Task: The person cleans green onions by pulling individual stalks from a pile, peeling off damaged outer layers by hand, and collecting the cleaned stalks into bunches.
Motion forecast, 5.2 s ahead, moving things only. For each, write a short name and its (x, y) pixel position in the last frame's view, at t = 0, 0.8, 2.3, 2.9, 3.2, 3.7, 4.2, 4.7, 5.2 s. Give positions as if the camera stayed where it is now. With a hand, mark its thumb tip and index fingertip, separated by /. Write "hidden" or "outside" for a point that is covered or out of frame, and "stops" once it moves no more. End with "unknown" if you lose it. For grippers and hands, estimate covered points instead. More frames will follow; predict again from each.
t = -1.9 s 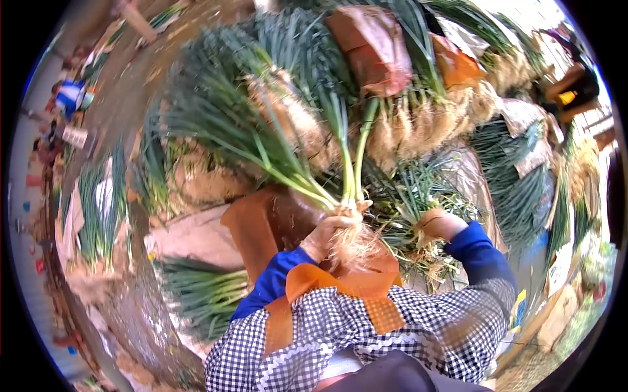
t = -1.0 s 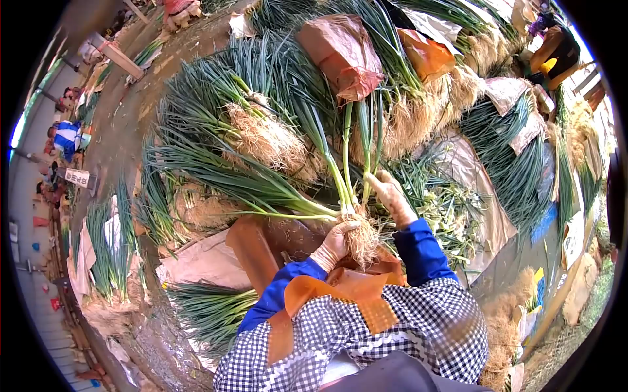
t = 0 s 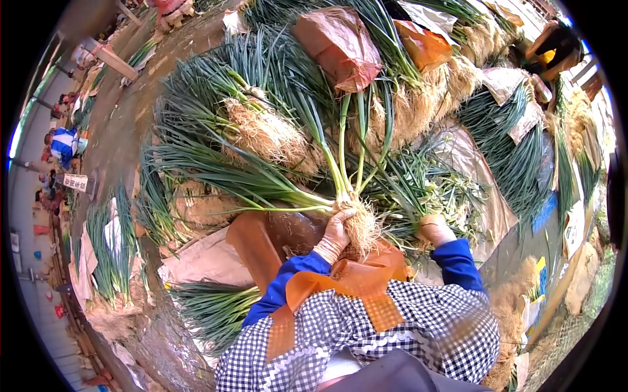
bunch of green onions: (320, 182) (325, 180) (315, 182) (311, 181) (307, 179) (310, 177) (308, 180) (298, 174) (276, 150)
left hand: (353, 211)/(352, 199) (356, 214)/(360, 206) (344, 210)/(353, 204) (340, 208)/(348, 201) (342, 208)/(346, 201) (343, 208)/(351, 203) (344, 209)/(348, 201) (300, 200)/(318, 187) (231, 216)/(255, 192)
right hand: (400, 226)/(406, 225) (369, 215)/(376, 220) (357, 206)/(357, 201) (350, 196)/(344, 193) (388, 242)/(391, 239) (370, 224)/(379, 229) (350, 205)/(351, 207) (357, 246)/(362, 255) (299, 254)/(286, 243)

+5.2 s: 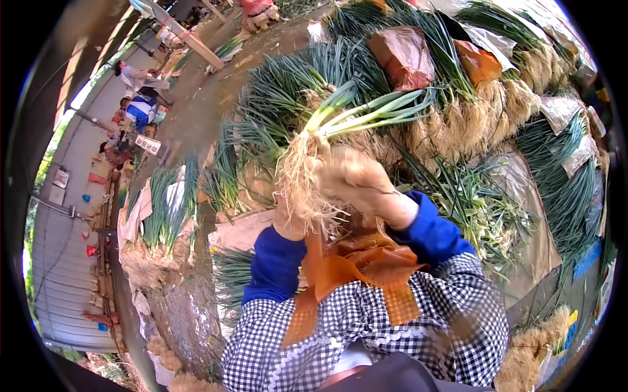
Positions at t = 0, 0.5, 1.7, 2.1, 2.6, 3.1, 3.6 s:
bunch of green onions: (334, 116) (170, 150) (248, 266) (260, 264) stops
bunch of green onions: hidden hidden hidden hidden hidden (434, 117) (428, 141)
left hand: (290, 156)/(312, 140) (121, 215)/(128, 195) (301, 287)/(303, 283) (291, 295)/(292, 297) (349, 162)/(355, 157) (395, 164)/(402, 163) (423, 195)/(418, 190)
right hand: (335, 198)/(325, 178) (345, 197)/(340, 187) (371, 179)/(368, 173) (427, 186)/(429, 185) (428, 114)/(428, 119) (436, 133)/(432, 134) (423, 158)/(428, 163)

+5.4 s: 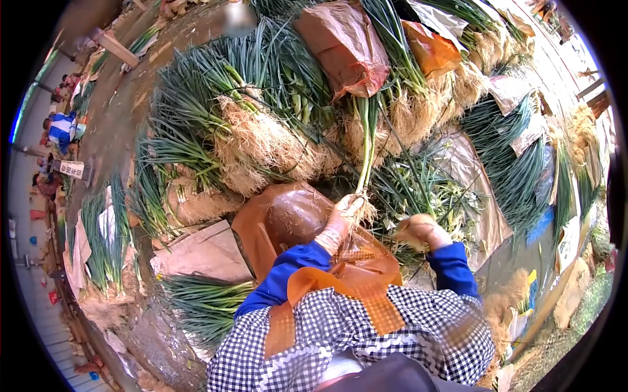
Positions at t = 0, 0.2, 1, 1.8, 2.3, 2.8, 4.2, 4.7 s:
bunch of green onions: (367, 157) (372, 157) (351, 152) (342, 149) (324, 140) (346, 156) (346, 162) (347, 165)
left hand: (362, 201)/(364, 196) (360, 206)/(369, 199) (346, 194)/(347, 193) (327, 189)/(352, 188) (327, 194)/(333, 190) (356, 207)/(349, 204) (344, 213)/(345, 222) (338, 209)/(349, 216)
right hand: (397, 237)/(402, 237) (384, 171)/(368, 177) (374, 183)/(370, 189) (350, 245)/(351, 244) (353, 127)/(358, 124) (358, 176)/(360, 184) (362, 179)/(351, 197) (406, 222)/(403, 225)

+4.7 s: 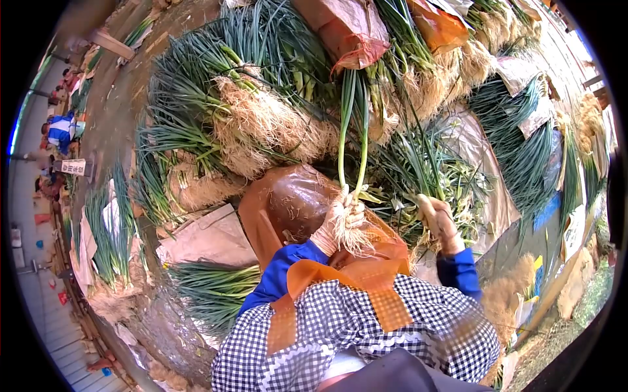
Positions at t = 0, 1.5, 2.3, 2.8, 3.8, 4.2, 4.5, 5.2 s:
left hand: (344, 188)/(356, 196) (377, 204)/(376, 194) (363, 196)/(356, 185) (363, 194)/(360, 182) (362, 190)/(356, 179) (359, 191)/(355, 180) (355, 186)/(357, 181) (348, 187)/(355, 185)
right hand: (415, 202)/(413, 205) (372, 148)/(373, 153) (363, 195)/(367, 197) (373, 140)/(369, 139) (360, 143)/(369, 146) (371, 213)/(386, 218) (407, 179)/(402, 177) (358, 164)/(355, 163)

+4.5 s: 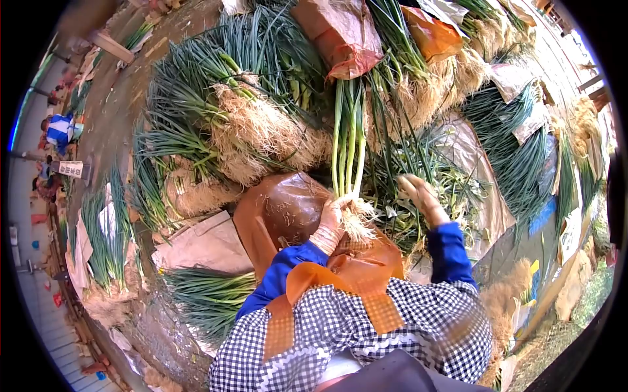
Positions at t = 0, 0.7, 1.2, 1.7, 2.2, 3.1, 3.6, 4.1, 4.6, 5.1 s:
bunch of green onions: (347, 145) (346, 146) (343, 146) (347, 145) (340, 142) (304, 126) (330, 139) (344, 145) stops
reddish-brown paper sack: (339, 34) (339, 34) (339, 34) (339, 34) (339, 34) (331, 23) (333, 34) stops
left hand: (350, 194)/(352, 188) (343, 194)/(350, 192) (342, 193)/(345, 187) (347, 197)/(348, 187) (335, 196)/(347, 198) (302, 200)/(322, 176) (342, 203)/(347, 200) (355, 197)/(356, 192) (360, 203)/(357, 197) (353, 200)/(353, 196)
right hand: (401, 186)/(396, 184) (353, 172)/(350, 171) (360, 146)/(344, 157) (379, 183)/(384, 180) (345, 158)/(339, 169) (368, 109)/(368, 107) (373, 173)/(368, 175) (365, 212)/(375, 214) (353, 142)/(366, 142) (416, 220)/(421, 216)

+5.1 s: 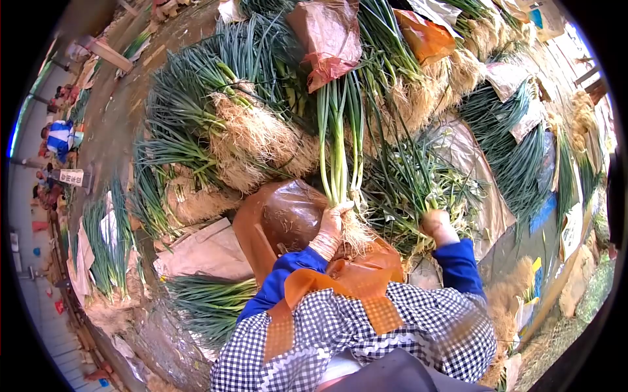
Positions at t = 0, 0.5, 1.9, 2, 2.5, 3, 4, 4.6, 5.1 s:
bunch of green onions: (339, 149) (344, 151) (323, 148) (327, 147) (333, 148) (267, 124) (325, 145) stops
reddish-brown paper sack: (327, 40) (327, 40) (327, 40) (327, 40) (327, 40) (308, 41) (268, 53) stops
left hand: (350, 204)/(350, 200) (358, 206)/(359, 203) (335, 196)/(343, 191) (337, 201)/(345, 198) (336, 205)/(346, 200) (273, 209)/(291, 176) (337, 201)/(345, 197) (348, 203)/(346, 193) (339, 199)/(342, 192)
right hand: (414, 222)/(420, 218) (355, 149)/(350, 155) (383, 164)/(375, 174) (371, 172)/(364, 181) (384, 151)/(389, 139) (374, 142)/(380, 144) (354, 179)/(347, 176) (351, 160)/(357, 161) (379, 237)/(378, 234)

